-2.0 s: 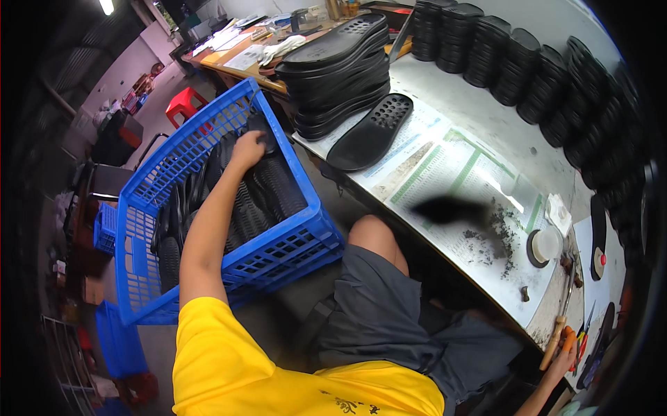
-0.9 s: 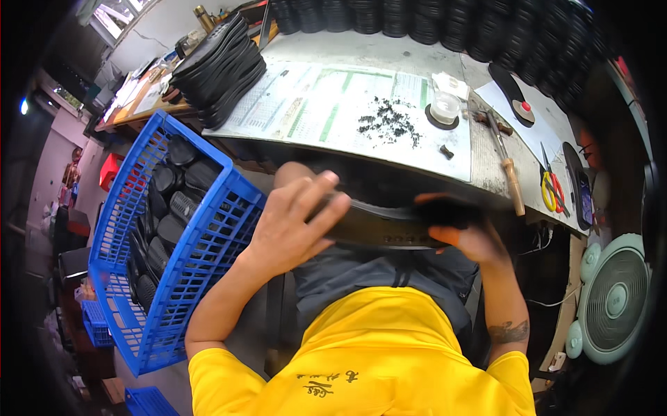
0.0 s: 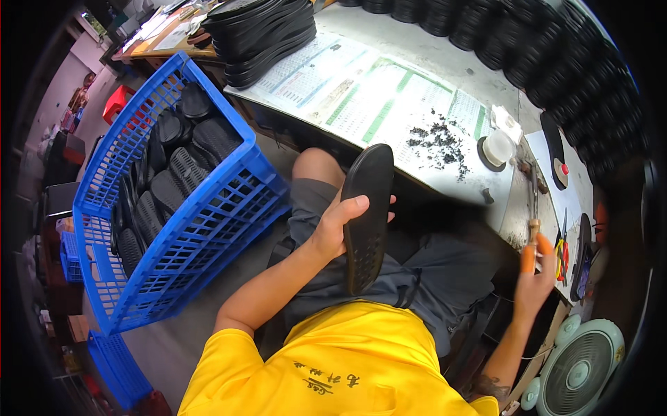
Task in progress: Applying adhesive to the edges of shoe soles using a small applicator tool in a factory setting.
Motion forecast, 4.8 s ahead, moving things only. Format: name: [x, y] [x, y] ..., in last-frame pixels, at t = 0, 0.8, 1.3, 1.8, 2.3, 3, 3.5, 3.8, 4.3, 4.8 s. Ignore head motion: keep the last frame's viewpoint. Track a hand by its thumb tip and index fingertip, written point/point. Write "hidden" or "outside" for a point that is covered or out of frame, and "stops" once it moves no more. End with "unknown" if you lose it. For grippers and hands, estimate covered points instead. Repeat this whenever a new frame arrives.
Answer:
black rubber shoe sole: [367, 216] [362, 236] [366, 244] [368, 244] [367, 247] [367, 250] [366, 257] stops
wooden-handled metal tool with bent tip: [534, 208] [546, 223] [426, 215] [422, 214] [416, 219] [471, 195] [467, 202] [467, 200] [476, 190] [448, 215]
left hand: [363, 200]/[380, 173] [365, 209]/[380, 174] [364, 210]/[387, 183] [364, 208]/[391, 193] [366, 206]/[396, 197] [364, 208]/[394, 200] [368, 205]/[392, 207] [366, 203]/[390, 206] [366, 198]/[389, 197] [361, 191]/[392, 189]
right hand: [525, 250]/[537, 237] [529, 254]/[535, 243] [443, 261]/[452, 233] [441, 258]/[449, 231] [439, 260]/[446, 234] [481, 251]/[494, 226] [490, 257]/[499, 227] [490, 254]/[497, 225] [506, 238]/[508, 215] [475, 267]/[482, 240]

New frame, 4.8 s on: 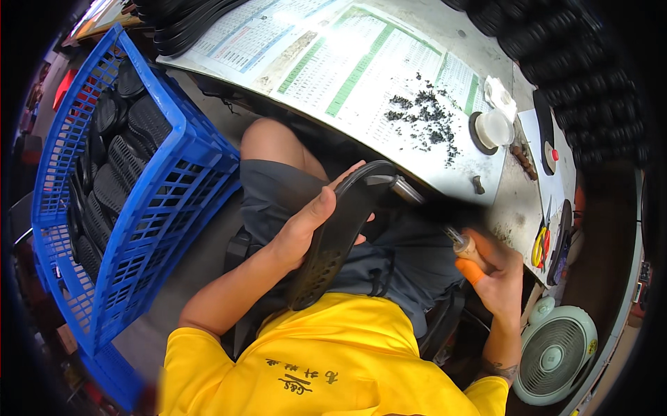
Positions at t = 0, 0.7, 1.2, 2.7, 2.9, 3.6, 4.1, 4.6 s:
black rubber shoe sole: [336, 234] [335, 238] [337, 239] hidden hidden [340, 247] [339, 245] [336, 239]
wooden-handled metal tool with bent tip: [436, 216] [424, 224] [426, 223] [421, 223] [420, 224] [422, 224] [425, 226] [428, 227]
right hand: [457, 260]/[467, 231] [446, 263]/[453, 236] [445, 262]/[453, 235] [443, 264]/[449, 238] [440, 262]/[447, 238] [445, 264]/[449, 240] [447, 267]/[452, 242] [446, 271]/[449, 246]

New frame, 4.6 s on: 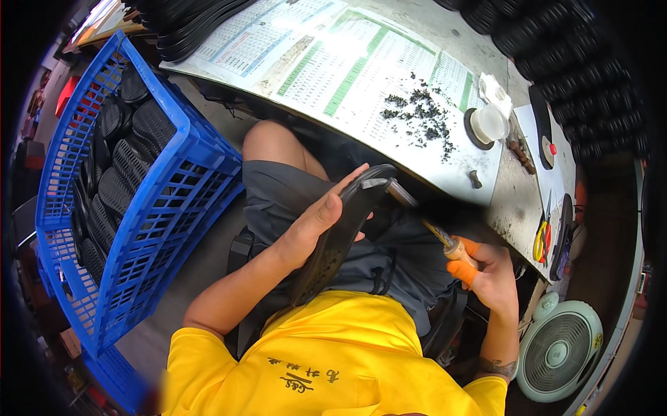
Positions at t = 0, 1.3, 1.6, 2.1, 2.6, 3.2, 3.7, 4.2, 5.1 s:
wooden-handled metal tool with bent tip: [428, 224] [418, 226] [419, 225] [424, 224] [424, 226] [429, 226] [425, 226] [421, 230] [466, 195]
left hand: [331, 190]/[364, 171] [328, 190]/[364, 171] [323, 185]/[370, 180] [322, 183]/[377, 200] unknown
right hand: [447, 267]/[450, 242] [434, 268]/[438, 245] [433, 264]/[439, 240] [442, 258]/[449, 235] [442, 258]/[450, 235] [441, 261]/[448, 239] [436, 264]/[441, 244] [437, 269]/[440, 248] [478, 239]/[491, 215]

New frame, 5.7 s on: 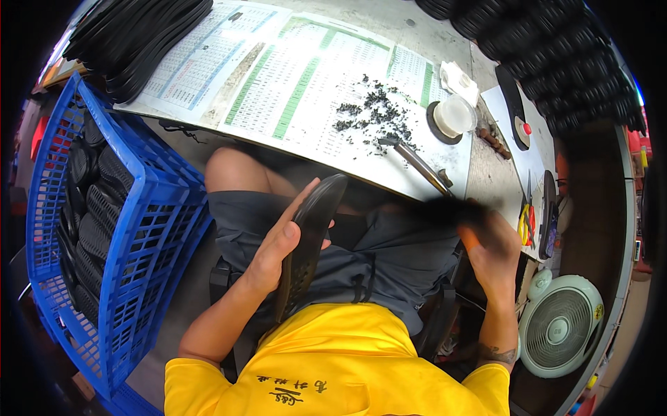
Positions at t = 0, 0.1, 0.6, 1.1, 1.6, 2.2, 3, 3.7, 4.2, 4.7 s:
wooden-handled metal tool with bent tip: [441, 187] [441, 186] [437, 185] [446, 176] [445, 184] [407, 219] [405, 217] stops
right hand: [460, 228]/[470, 200] [460, 226]/[469, 198] [457, 223]/[464, 196] [474, 207]/[481, 194] [475, 225]/[478, 199] [439, 256]/[441, 229] [434, 255]/[439, 229] [427, 255]/[430, 226] stops

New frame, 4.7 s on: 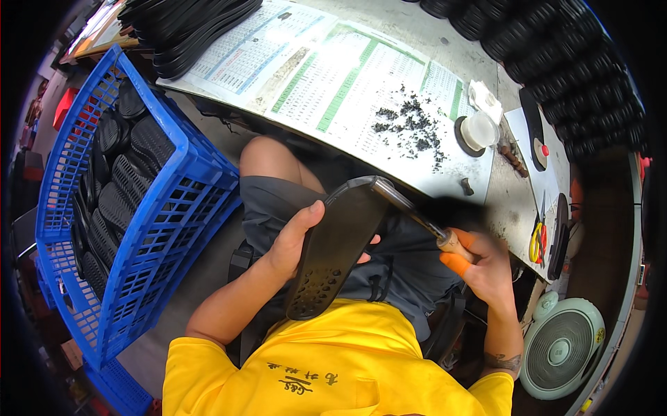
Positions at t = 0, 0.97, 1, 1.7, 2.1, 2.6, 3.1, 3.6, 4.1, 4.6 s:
left hand: [316, 198]/[369, 204] [317, 200]/[366, 204] [318, 201]/[366, 205] [324, 211]/[347, 176] [326, 211]/[347, 174] [316, 203]/[351, 182] [311, 196]/[360, 198] [312, 197]/[362, 202] stops
right hand: [445, 260]/[447, 235] [445, 263]/[448, 239] [444, 263]/[447, 239] [439, 270]/[439, 247] [437, 270]/[435, 256] [429, 266]/[429, 246] [424, 263]/[431, 240] [429, 260]/[436, 237] [432, 259]/[439, 236] [430, 263]/[435, 243]

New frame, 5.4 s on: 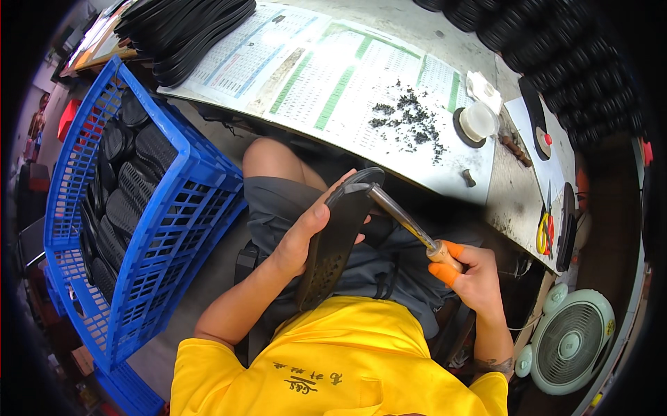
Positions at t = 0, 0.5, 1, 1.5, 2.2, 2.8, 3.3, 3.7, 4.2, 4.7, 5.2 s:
wooden-handled metal tool with bent tip: [415, 228] [416, 226] [417, 222] [413, 226] [412, 228] [410, 233] [416, 225] [531, 185] [514, 183] [516, 191] [517, 200]
small dark applicator: [468, 178] [468, 178] [468, 178] [468, 178] [468, 178] [468, 178] [468, 178] [468, 178] [468, 178] [496, 138] [487, 120]
left hand: [323, 201]/[355, 175] [322, 200]/[353, 174] [314, 194]/[363, 191] [313, 193]/[369, 202] [314, 194]/[361, 190] [319, 199]/[351, 175] [319, 199]/[353, 175] [315, 205]/[349, 192] [316, 206]/[349, 189] stops
right hand: [432, 265]/[433, 246] [433, 267]/[432, 249] [430, 261]/[435, 241] [427, 263]/[433, 243] [429, 264]/[434, 245] [432, 270]/[435, 250] [433, 268]/[434, 247] [515, 220]/[520, 211] [520, 202]/[533, 191] [492, 150]/[498, 143] [490, 123]/[489, 118]

